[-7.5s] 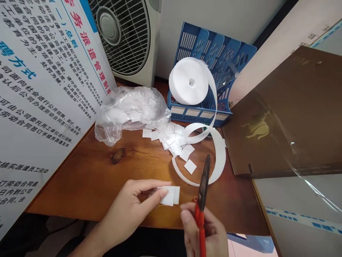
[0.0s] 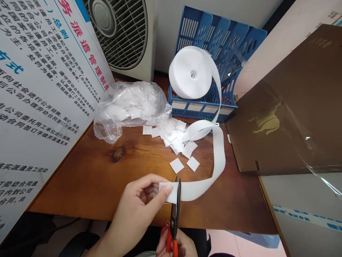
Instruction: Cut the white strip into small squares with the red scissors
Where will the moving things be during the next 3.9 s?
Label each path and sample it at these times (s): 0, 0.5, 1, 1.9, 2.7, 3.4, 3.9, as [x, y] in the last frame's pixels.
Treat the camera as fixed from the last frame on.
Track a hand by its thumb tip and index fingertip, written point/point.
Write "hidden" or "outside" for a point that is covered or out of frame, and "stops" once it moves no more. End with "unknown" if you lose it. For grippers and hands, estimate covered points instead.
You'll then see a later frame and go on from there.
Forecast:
red-handled scissors: hidden hidden [198, 207] [191, 154] [186, 181] [183, 175] [184, 174]
long white strip: [219, 161] [219, 159] [221, 150] [221, 150] [220, 157] [220, 155] [220, 154]
small white square: [168, 192] [167, 191] [168, 193] [160, 173] [175, 198] [174, 192] [174, 192]
small white square: hidden hidden [176, 195] [185, 164] stops
left hand: [172, 186]/[172, 190] [171, 187]/[171, 191] [171, 188]/[178, 188] [160, 171]/[162, 173] [176, 190]/[175, 194] [175, 186]/[175, 184] [174, 187]/[176, 180]

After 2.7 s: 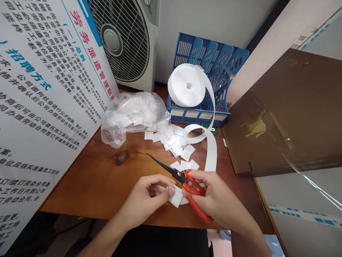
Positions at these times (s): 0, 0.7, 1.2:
left hand: [175, 189]/[175, 193] [174, 185]/[175, 184] [174, 186]/[175, 181]
right hand: [189, 193]/[189, 195] [183, 188]/[184, 189] [182, 186]/[185, 188]

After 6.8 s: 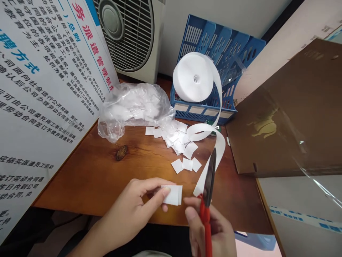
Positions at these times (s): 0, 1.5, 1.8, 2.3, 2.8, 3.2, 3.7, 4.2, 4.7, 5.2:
red-handled scissors: [206, 205] [218, 188] [237, 197] [235, 187] [232, 185] stops
long white strip: [218, 151] [218, 151] [223, 152] [225, 149] [225, 145] [230, 144] [229, 142] [225, 149] [223, 150] [223, 151]
small white square: [170, 195] [172, 196] [191, 213] [185, 164] [179, 163] [180, 154] [179, 151] [177, 172] [176, 177] [178, 177]
small white square: [177, 166] [177, 166] [177, 166] [177, 166] [177, 166] [177, 166] [176, 161] [175, 147] stops
small white square: [196, 165] [196, 165] [196, 165] [196, 165] [196, 165] [196, 165] [192, 160] [190, 147] stops
small white square: [187, 164] [187, 164] [187, 164] [187, 164] [187, 164] [187, 164] [184, 163] [184, 150] stops
small white square: [178, 195] [178, 171] hidden hidden hidden hidden hidden hidden hidden hidden
left hand: [171, 190]/[182, 189] [169, 193]/[173, 197] [183, 208]/[190, 211] [182, 164]/[181, 162] [177, 162]/[176, 162] [178, 154]/[178, 151] [175, 150]/[174, 149] [173, 170]/[178, 167] [168, 174]/[182, 172] [178, 175]/[179, 173]
right hand: [183, 206]/[180, 204] [200, 190]/[207, 188] [220, 191]/[222, 197] [221, 181]/[220, 190] unknown

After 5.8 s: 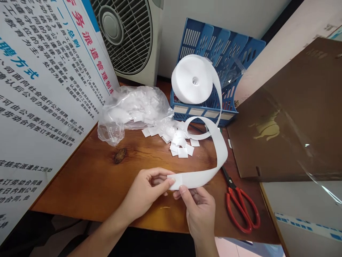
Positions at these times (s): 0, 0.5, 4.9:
long white strip: [222, 155] [222, 154] [208, 154]
small white square: [175, 181] [174, 180] [163, 192]
left hand: [177, 180]/[179, 177] [176, 180]/[178, 174] [164, 187]/[172, 181]

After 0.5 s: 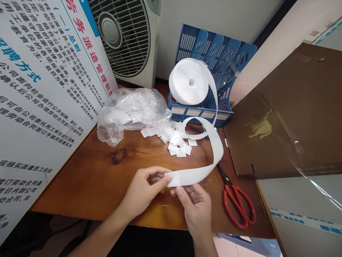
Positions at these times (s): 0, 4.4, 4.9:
long white strip: [217, 152] [203, 151] [203, 149]
small white square: [172, 178] [161, 189] [162, 188]
left hand: [174, 178]/[176, 173] [163, 184]/[170, 178] [163, 184]/[170, 178]

